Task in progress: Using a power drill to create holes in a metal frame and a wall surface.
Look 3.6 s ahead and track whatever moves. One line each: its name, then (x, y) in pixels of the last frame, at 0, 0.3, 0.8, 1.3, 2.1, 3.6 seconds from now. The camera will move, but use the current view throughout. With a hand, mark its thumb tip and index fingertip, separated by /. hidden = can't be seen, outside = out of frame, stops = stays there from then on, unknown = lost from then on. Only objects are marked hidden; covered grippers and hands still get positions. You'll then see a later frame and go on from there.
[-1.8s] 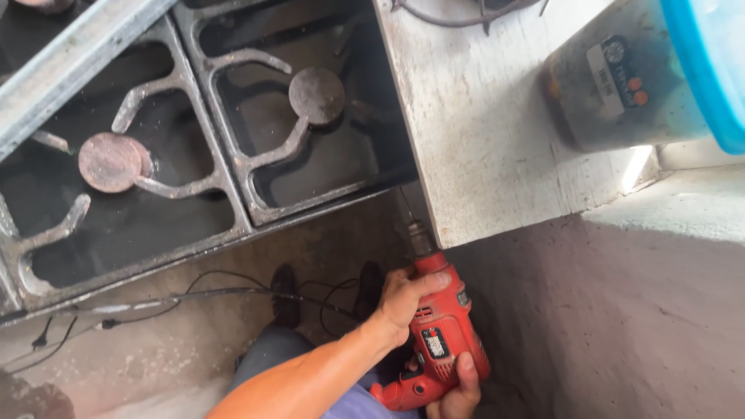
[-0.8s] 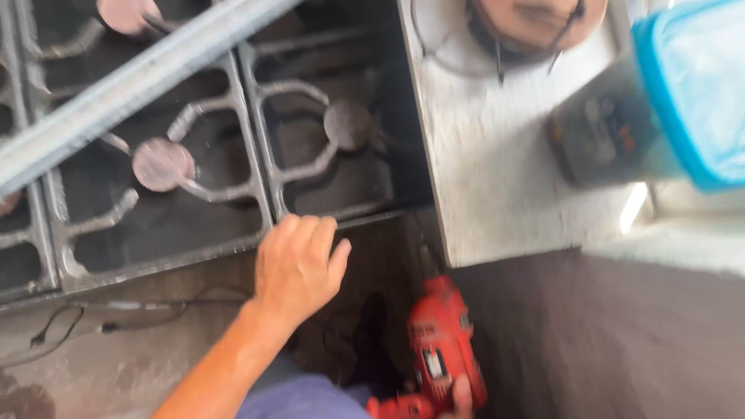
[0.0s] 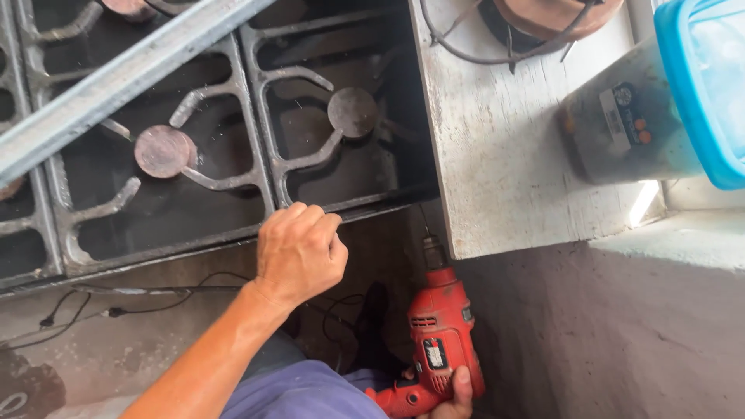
right hand: (467, 372)/(434, 351) (467, 374)/(440, 348) (466, 373)/(438, 348) (466, 372)/(432, 349) (464, 370)/(435, 343) (464, 361)/(442, 332)

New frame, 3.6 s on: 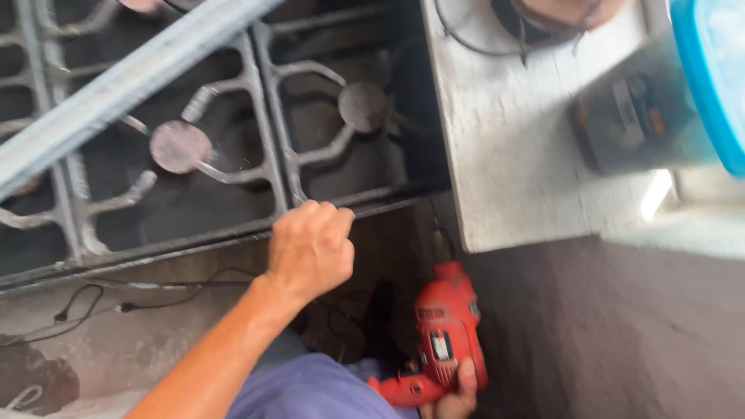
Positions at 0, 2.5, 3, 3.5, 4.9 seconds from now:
red power drill: (448, 328) hidden outside outside outside
steel twist drill bit: (434, 214) hidden outside outside outside
left hand: (328, 236)/(329, 239) (159, 239)/(184, 243) outside outside outside

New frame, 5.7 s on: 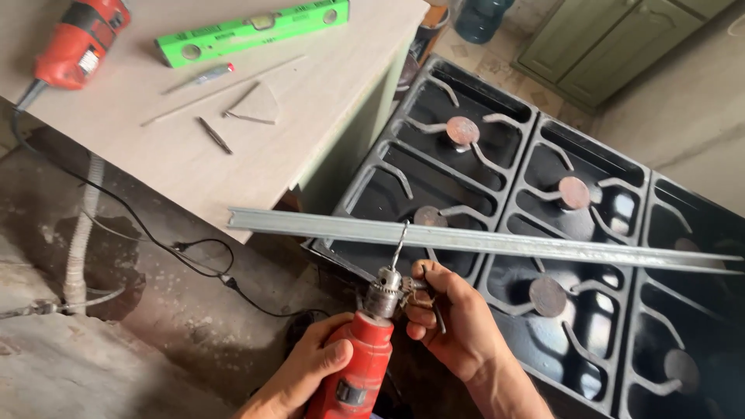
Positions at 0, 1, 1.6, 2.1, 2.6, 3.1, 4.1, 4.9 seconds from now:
red power drill: (361, 361) (329, 317) (307, 323) (322, 308) (274, 290) (246, 270) (255, 257) (183, 251)
metal chuck key: (423, 296) hidden (352, 250) (339, 213) (327, 177) (284, 187) (301, 167) (277, 155)
steel twist drill bit: (400, 244) (369, 228) (353, 222) (370, 225) (323, 185) (318, 193) (315, 171) (229, 183)
left hand: (346, 348)/(379, 336) (327, 329)/(349, 307) (283, 334)/(321, 320) (307, 316)/(349, 298) (261, 282)/(290, 282) (214, 265)/(269, 260) (253, 233)/(277, 244) (144, 230)/(229, 244)
right hand: (424, 275)/(418, 277) (377, 216)/(365, 264) (426, 249)/(385, 282) (370, 225)/(373, 267) (315, 173)/(337, 220) (307, 172)/(286, 200) (300, 164)/(307, 178) (268, 148)/(257, 146)

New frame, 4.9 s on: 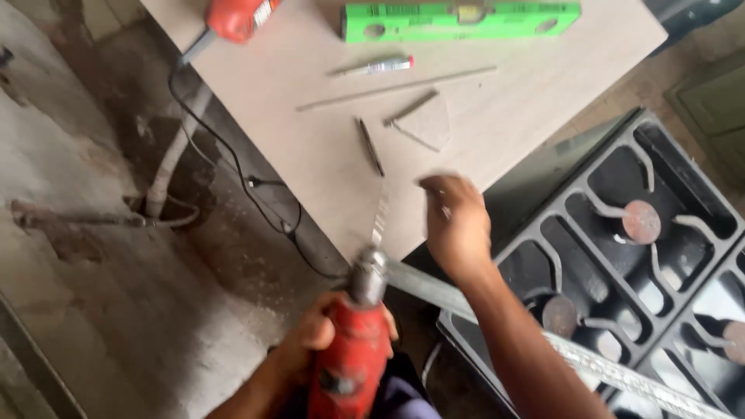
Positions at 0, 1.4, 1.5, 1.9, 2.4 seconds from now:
red power drill: (353, 349) (316, 333) (317, 341) (358, 381) outside
metal chuck key: (442, 203) (405, 169) (411, 171) (465, 242) outside
steel twist drill bit: (381, 219) (379, 134) stops
left hand: (328, 330)/(388, 333) (291, 328)/(337, 307) (292, 328)/(344, 311) (340, 378)/(387, 360) outside
right hand: (435, 190)/(424, 183) (397, 152)/(409, 136) (414, 185)/(416, 154) (483, 236)/(468, 237) outside

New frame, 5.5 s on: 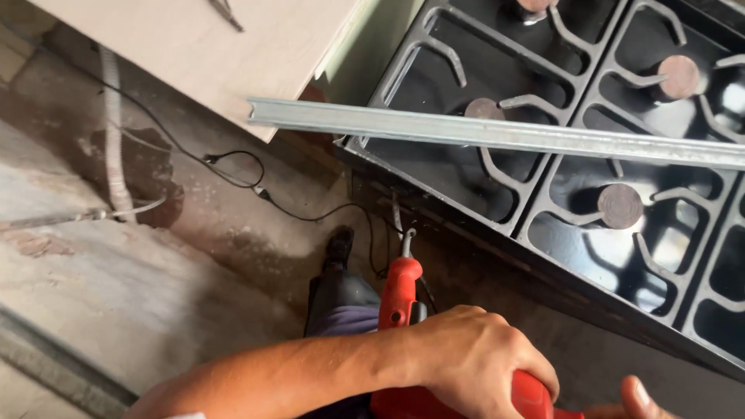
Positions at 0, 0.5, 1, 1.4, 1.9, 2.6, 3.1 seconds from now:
red power drill: (448, 390) (490, 360) (431, 388) (429, 393) (396, 356) (430, 294) (438, 324)
metal chuck key: hidden hidden hidden hidden hidden (521, 243) (571, 332)
left hand: outside/(552, 404) (499, 395)/(532, 344) outside/(535, 415) outside (458, 390)/(453, 396) (415, 294)/(469, 286) (444, 334)/(478, 326)

